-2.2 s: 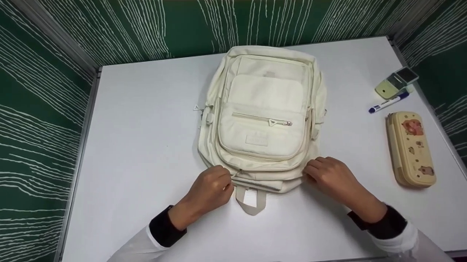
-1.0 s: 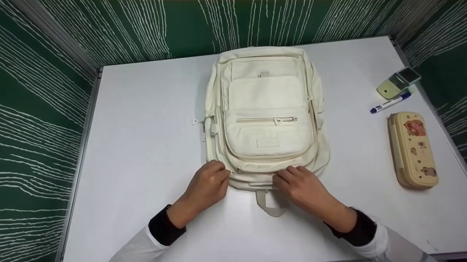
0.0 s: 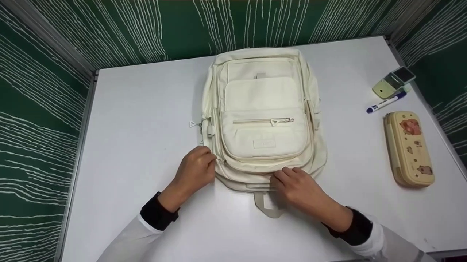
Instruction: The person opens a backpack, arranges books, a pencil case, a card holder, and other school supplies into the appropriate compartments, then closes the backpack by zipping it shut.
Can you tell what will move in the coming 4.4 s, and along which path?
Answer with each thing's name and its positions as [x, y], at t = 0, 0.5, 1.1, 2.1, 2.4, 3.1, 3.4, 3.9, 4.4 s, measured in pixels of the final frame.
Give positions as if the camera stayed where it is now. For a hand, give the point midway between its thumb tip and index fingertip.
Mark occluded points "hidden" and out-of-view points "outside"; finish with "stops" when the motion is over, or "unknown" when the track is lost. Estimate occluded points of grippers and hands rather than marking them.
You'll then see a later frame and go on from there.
left hand: [222, 159] [216, 131] [217, 107] [216, 115] [244, 153] [258, 169] [259, 162] [258, 145] [258, 126]
right hand: [285, 178] [286, 180] [286, 181] [287, 181] [289, 179] [289, 181] [295, 181] [335, 160] [412, 150]

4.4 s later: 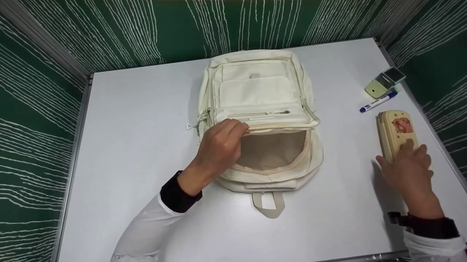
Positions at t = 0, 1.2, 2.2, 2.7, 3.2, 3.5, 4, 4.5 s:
yellow cartoon pencil case: [401, 144] [319, 151] [273, 138] [277, 138] hidden hidden hidden hidden
left hand: [254, 127] [255, 109] [252, 123] [255, 127] [254, 136] [254, 135] [250, 147] [251, 152]
right hand: [404, 148] [342, 163] [280, 138] [291, 138] unknown

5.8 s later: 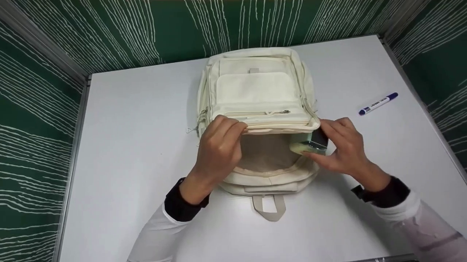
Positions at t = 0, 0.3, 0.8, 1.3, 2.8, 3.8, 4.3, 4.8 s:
small green and black gadget: [309, 142] [286, 142] [263, 147] hidden hidden hidden hidden hidden
left hand: [255, 125] [256, 124] [258, 134] [251, 155] [212, 111] [214, 120] [217, 143] [228, 169]
right hand: [321, 135] [303, 143] [274, 139] [276, 143] [281, 174] [280, 173] stops

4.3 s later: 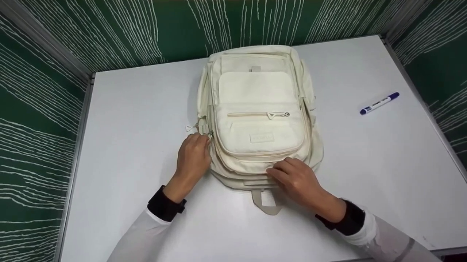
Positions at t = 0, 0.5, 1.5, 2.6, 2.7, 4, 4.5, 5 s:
left hand: [218, 140] [229, 166] [279, 191] [263, 172] [263, 171] [259, 171] stops
right hand: [280, 170] [277, 170] [278, 169] [278, 180] [278, 181] [327, 152] [332, 130] [329, 106]

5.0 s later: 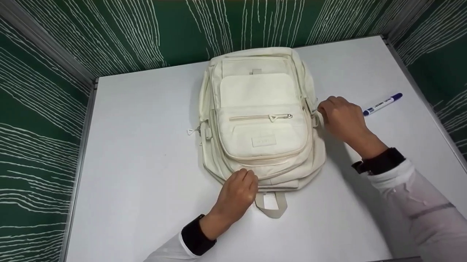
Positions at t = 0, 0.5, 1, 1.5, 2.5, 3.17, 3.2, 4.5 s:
left hand: [261, 175] [261, 175] [261, 175] [261, 175] [260, 175] [261, 174] [261, 174] [261, 155]
right hand: [331, 108] [327, 97] [323, 92] [311, 97] [314, 103] [322, 123] [322, 124] [319, 160]

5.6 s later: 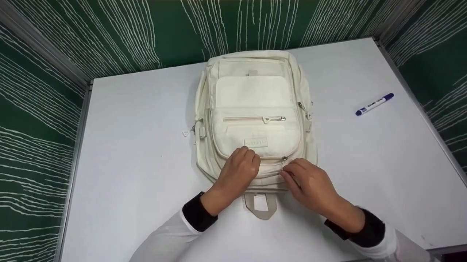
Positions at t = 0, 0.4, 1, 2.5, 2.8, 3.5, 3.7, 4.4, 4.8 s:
left hand: [261, 157] [264, 158] [276, 167] [233, 164] [220, 151] [217, 114] [222, 112] [257, 145] [257, 135]
right hand: [291, 172] [284, 176] [276, 176] [297, 154] [297, 152] [299, 152] [301, 150] [302, 146] [330, 122]

